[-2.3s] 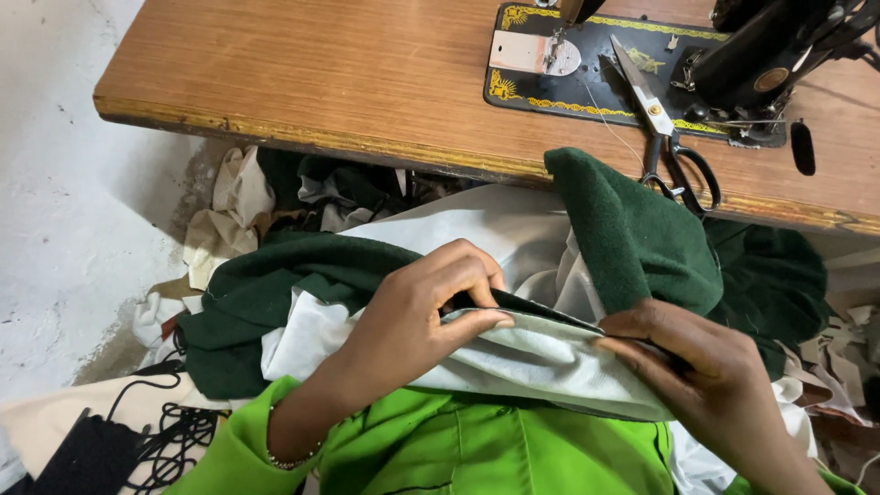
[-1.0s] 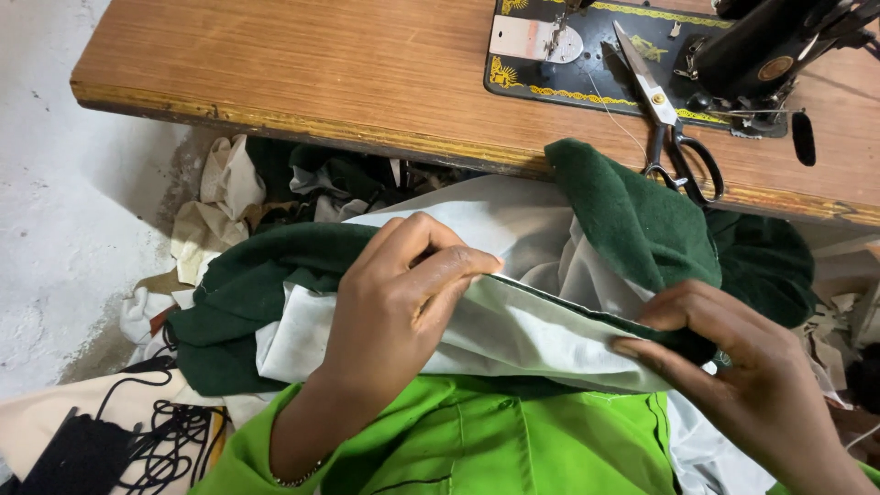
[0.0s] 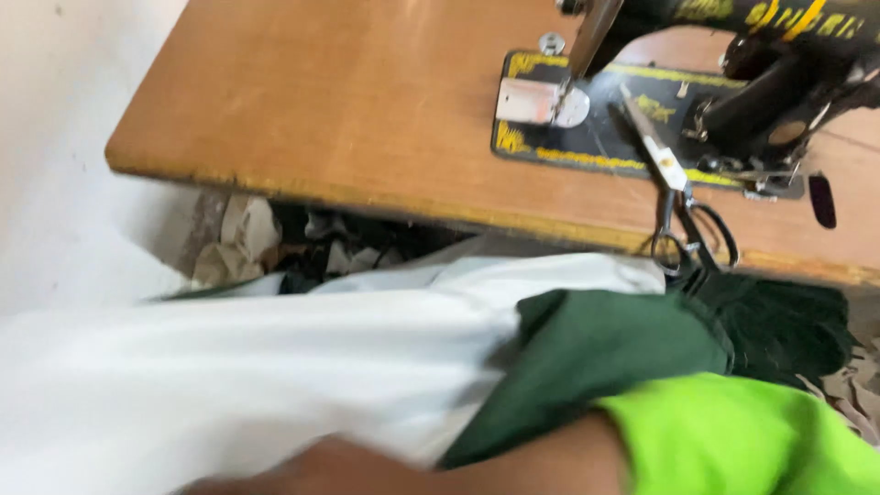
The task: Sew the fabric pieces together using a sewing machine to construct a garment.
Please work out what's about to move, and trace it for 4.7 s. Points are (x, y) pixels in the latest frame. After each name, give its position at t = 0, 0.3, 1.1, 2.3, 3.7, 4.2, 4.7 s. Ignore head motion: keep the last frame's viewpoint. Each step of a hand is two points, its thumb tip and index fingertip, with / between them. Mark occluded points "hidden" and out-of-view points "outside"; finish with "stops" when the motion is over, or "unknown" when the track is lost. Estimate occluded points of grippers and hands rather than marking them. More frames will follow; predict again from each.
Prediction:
dark green and white fabric garment: (413, 364) (462, 293) (420, 221) (417, 213) (418, 214) (423, 211) (430, 210)
left hand: (519, 266)/(537, 258) (501, 70)/(512, 66) (549, 163)/(550, 163) (555, 217)/(543, 152) (566, 201)/(566, 144) (571, 218)/(569, 149) (576, 214)/(572, 140)
right hand: outside (190, 199)/(81, 143) (539, 252)/(530, 235) (625, 158)/(606, 158) unknown

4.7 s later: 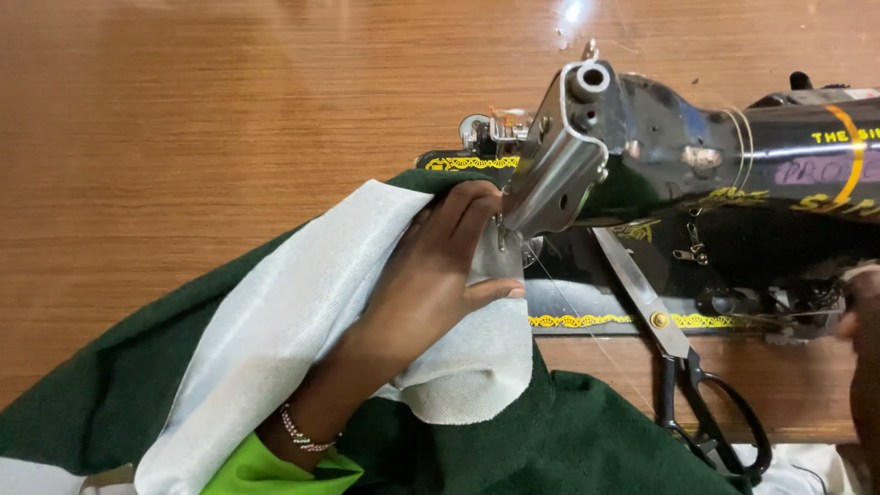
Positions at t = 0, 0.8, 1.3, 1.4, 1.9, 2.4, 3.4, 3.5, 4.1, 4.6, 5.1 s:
dark green and white fabric garment: (337, 330) (326, 333) (324, 351) (327, 358) (313, 355) (285, 339) (269, 361) (263, 362) (269, 360) stops
black-handled tailor's scissors: (670, 337) (651, 298) (622, 320) stops
left hand: (521, 292)/(500, 207) (529, 287)/(506, 211) (497, 271)/(484, 183) (493, 271)/(478, 182) (449, 280)/(461, 177) (441, 335)/(459, 283) (438, 325)/(456, 307) (444, 327)/(458, 300) (445, 315)/(462, 305) (447, 322)/(459, 324) (459, 308)/(464, 304)
right hand: (847, 284)/(834, 342) (604, 338)/(634, 285) (450, 480)/(431, 436) (397, 491)/(368, 469) (426, 420)/(429, 364) (446, 356)/(469, 374) (456, 454)/(428, 423) (449, 453)/(422, 425) (451, 441)/(422, 405) (458, 427)/(430, 389) (457, 411)/(434, 370)

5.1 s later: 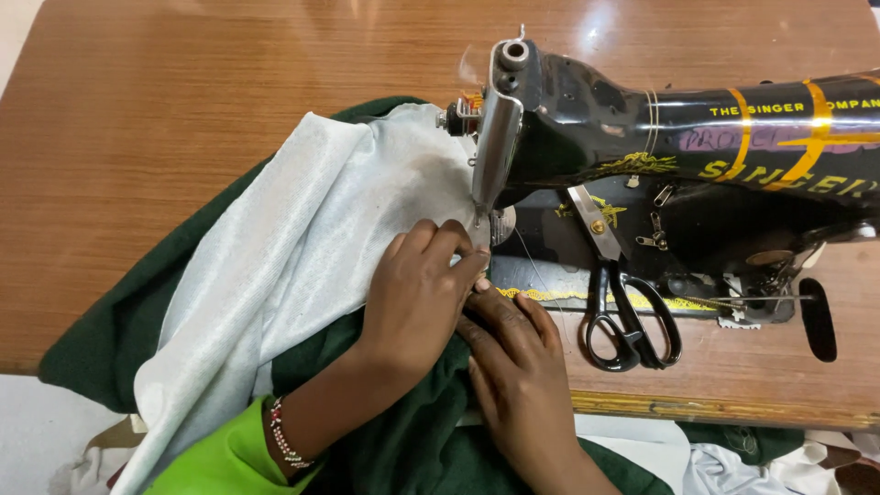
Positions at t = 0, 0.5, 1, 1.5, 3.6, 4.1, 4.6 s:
dark green and white fabric garment: (309, 296) (311, 290) (312, 288) (314, 283) (401, 342) (323, 323) (187, 238)
left hand: (477, 268)/(482, 264) (472, 248)/(484, 249) (469, 266)/(486, 240) (477, 277)/(492, 253) unknown
right hand: (471, 352)/(452, 316) (463, 349)/(452, 327) (469, 324)/(455, 304) (477, 319)/(471, 313) outside outside/(634, 417) (259, 374)/(263, 325)

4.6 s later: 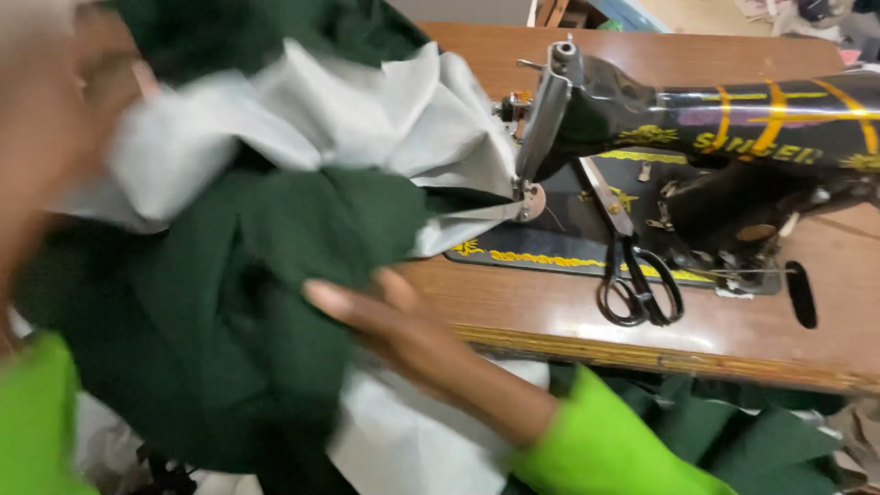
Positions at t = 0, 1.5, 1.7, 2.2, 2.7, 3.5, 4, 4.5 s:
dark green and white fabric garment: (275, 206) (290, 228) (282, 231) (265, 217) (269, 234) (256, 239) stops
left hand: (145, 143)/(153, 118) (150, 139)/(138, 135) (161, 149)/(154, 126) (407, 190)/(422, 170) (405, 320)/(411, 310) (423, 289)/(467, 248) (466, 274)/(495, 258) (472, 279)/(493, 252)
right hand: (335, 303)/(327, 280) (318, 443)/(308, 411) (390, 494)/(378, 443) (459, 406)/(439, 381) (469, 433)/(449, 406) (434, 375)/(428, 364) (465, 402)/(462, 392) (462, 390)/(463, 381)

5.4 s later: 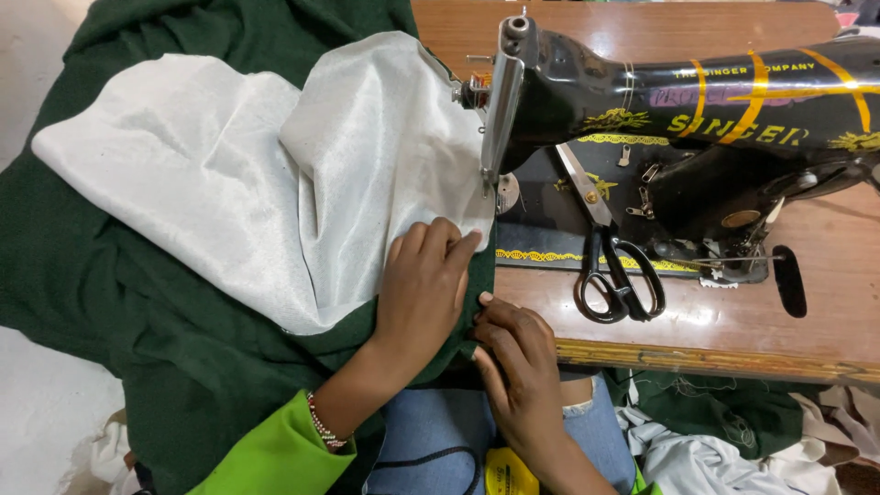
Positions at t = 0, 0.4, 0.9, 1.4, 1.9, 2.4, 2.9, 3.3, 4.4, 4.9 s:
dark green and white fabric garment: (247, 213) (249, 211) (250, 211) (248, 215) (247, 211) (256, 203) (251, 212) (247, 217) (254, 225) (245, 248)
left hand: (460, 262)/(478, 239) (484, 244)/(481, 250) (486, 234)/(490, 231) (471, 259)/(482, 245) (478, 255)/(484, 232) (485, 260)/(491, 230) (480, 251)/(489, 234) (484, 238)/(490, 223) (442, 274)/(449, 228) (365, 296)/(359, 261)
right hand: (476, 347)/(472, 335) (485, 334)/(469, 312) (488, 312)/(471, 297) (490, 298)/(478, 286) (483, 313)/(474, 305) (488, 316)/(479, 297) (492, 292)/(481, 277) (492, 273)/(480, 266) unknown

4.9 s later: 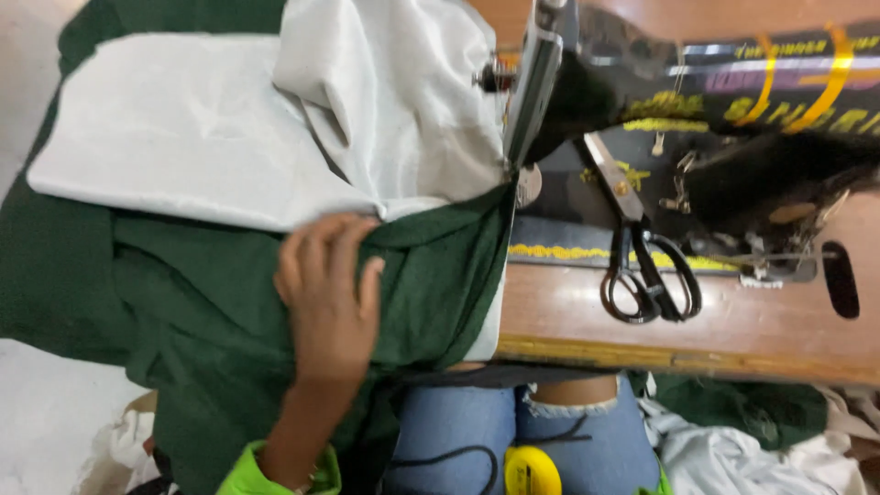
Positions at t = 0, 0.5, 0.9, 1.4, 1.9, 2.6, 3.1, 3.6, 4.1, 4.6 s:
dark green and white fabric garment: (254, 206) (263, 189) (261, 192) (282, 201) (285, 203) (274, 191) (278, 190) (274, 192) (289, 175) (290, 168)
left hand: (372, 258)/(367, 222) (344, 190)/(348, 190) (369, 226)/(365, 221) (452, 304)/(449, 254) (520, 322)/(515, 280) (413, 275)/(408, 267) (433, 305)/(437, 331) (484, 242)/(476, 254) (478, 180)/(486, 149) (495, 188)/(489, 147)

